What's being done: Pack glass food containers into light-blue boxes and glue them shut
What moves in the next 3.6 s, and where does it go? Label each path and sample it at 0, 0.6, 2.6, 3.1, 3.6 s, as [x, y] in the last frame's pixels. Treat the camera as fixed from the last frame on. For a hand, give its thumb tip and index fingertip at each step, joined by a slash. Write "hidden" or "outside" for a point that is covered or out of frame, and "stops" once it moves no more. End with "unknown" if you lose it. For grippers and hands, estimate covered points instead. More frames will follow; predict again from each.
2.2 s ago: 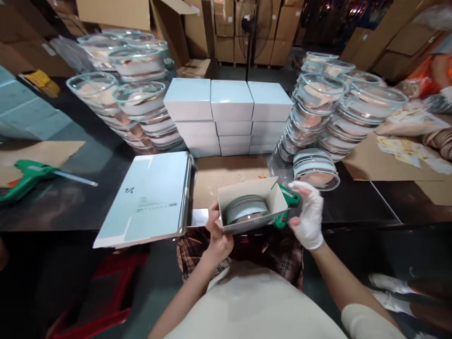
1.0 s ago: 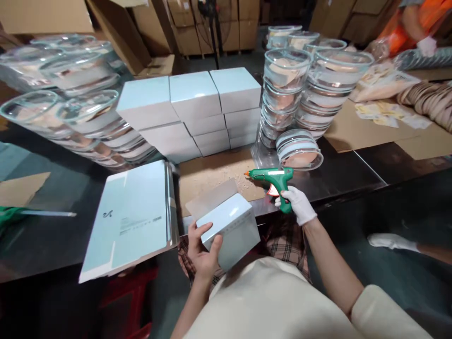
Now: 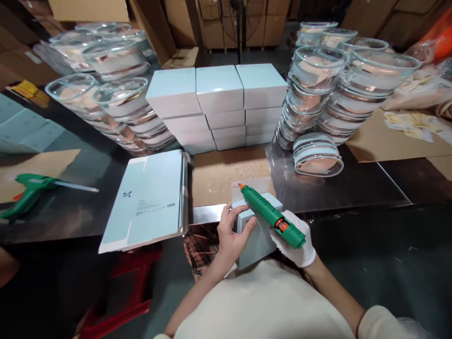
green hot glue gun: [273, 217] [283, 185] stops
light-blue cardboard box: [257, 231] [246, 229] [281, 31] [262, 54] [260, 60]
light-blue cardboard box: [146, 199] [146, 199] [146, 199] [146, 199] [131, 192]
left hand: [252, 218]/[249, 211] [235, 221]/[228, 214] [197, 228]/[145, 209] [132, 187]/[106, 189] [123, 183]/[83, 187]
right hand: [272, 226]/[274, 226] [283, 186]/[288, 200] [301, 53]/[311, 39] [300, 13]/[294, 57] [267, 80]/[268, 50]

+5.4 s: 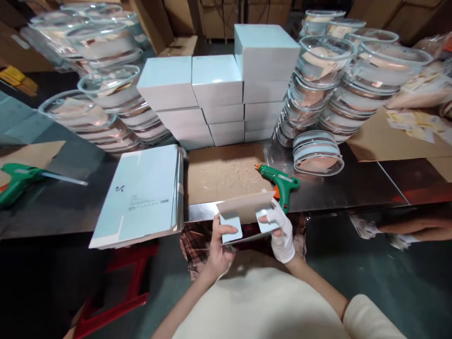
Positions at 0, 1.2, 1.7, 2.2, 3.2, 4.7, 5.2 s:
green hot glue gun: [280, 182] [303, 190] [264, 220] [282, 177] [276, 180] stops
light-blue cardboard box: [247, 222] [247, 230] [248, 230] [243, 228] [245, 237] [207, 207] [253, 206]
round glass food container: [317, 151] [317, 151] [317, 151] [317, 151] [317, 151] [317, 154] [333, 151]
left hand: [235, 249]/[233, 230] [238, 217]/[235, 208] [242, 221]/[238, 211] [231, 222]/[227, 212] [223, 224]/[223, 219] [222, 221]/[201, 215] [246, 247]/[229, 187]
right hand: [268, 226]/[259, 210] [278, 203]/[276, 202] [263, 226]/[265, 226] [279, 184]/[272, 192] [261, 229]/[256, 212] [308, 170]/[318, 158] [429, 103]/[341, 100]

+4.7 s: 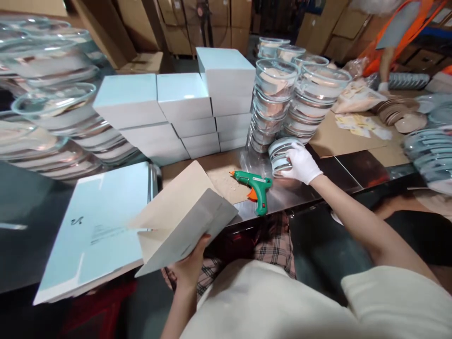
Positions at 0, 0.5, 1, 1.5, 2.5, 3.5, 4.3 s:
green hot glue gun: [255, 186] [255, 186] [255, 186] [255, 186] [273, 191] [261, 178] [254, 180]
light-blue cardboard box: [185, 221] [230, 212] [223, 201] [223, 205] [233, 233] [229, 233] [226, 239]
round glass food container: [285, 155] [291, 152] [219, 206] hidden hidden hidden hidden
left hand: [204, 232]/[180, 231] [229, 253]/[207, 197] [204, 233]/[191, 211] [215, 236]/[211, 214] [227, 217]/[221, 212] [220, 223]/[213, 219] [208, 224]/[196, 216]
right hand: [280, 170]/[287, 158] [342, 112]/[290, 111] unknown

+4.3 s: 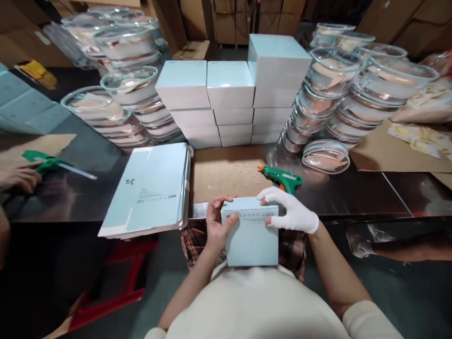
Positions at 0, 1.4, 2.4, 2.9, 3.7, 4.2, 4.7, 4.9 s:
green hot glue gun: [282, 178] [282, 178] [282, 178] [282, 178] [282, 178] [287, 180] [288, 218] [270, 219]
light-blue cardboard box: [251, 233] [224, 49] [230, 59] stops
light-blue cardboard box: [148, 188] [148, 188] [228, 240] [230, 247] [256, 227] [244, 228] [250, 233] [252, 231]
left hand: [233, 213]/[222, 203] [143, 181]/[119, 176] [212, 242]/[214, 223] [218, 252]/[217, 231] [246, 241]/[243, 229] [231, 216]/[228, 211] [248, 212]/[245, 207] [249, 215]/[246, 210]
right hand: [269, 226]/[260, 208] [238, 102]/[240, 60] [257, 225]/[251, 222] [276, 237]/[266, 224] [282, 209]/[290, 195] [289, 188]/[294, 194] [275, 229]/[276, 224] [263, 230]/[265, 223]

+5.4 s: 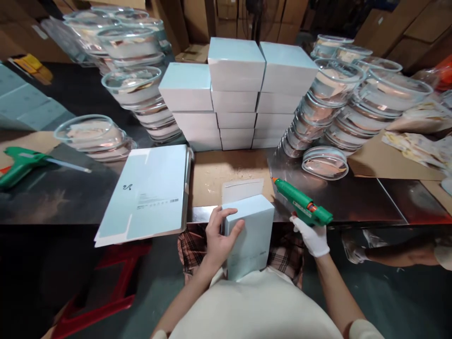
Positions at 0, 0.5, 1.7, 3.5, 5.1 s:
green hot glue gun: [302, 204] [286, 182] [286, 182] [286, 182] hidden
light-blue cardboard box: [249, 235] [254, 236] [251, 218] [260, 203] [252, 233]
round glass food container: [325, 163] [325, 163] [325, 163] [253, 208] hidden
left hand: [240, 220]/[235, 213] [241, 227]/[237, 219] [255, 221]/[241, 196] [229, 230]/[223, 196] [248, 223]/[244, 214]
right hand: [289, 213]/[290, 214] [275, 197]/[274, 189] [272, 224]/[267, 220] [325, 204]/[303, 173] unknown

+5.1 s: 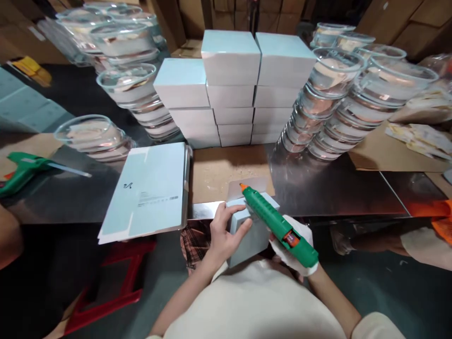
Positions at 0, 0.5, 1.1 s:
green hot glue gun: hidden [294, 206] [277, 176]
left hand: [248, 219]/[244, 210] [239, 218]/[236, 211] [238, 221]/[234, 213]

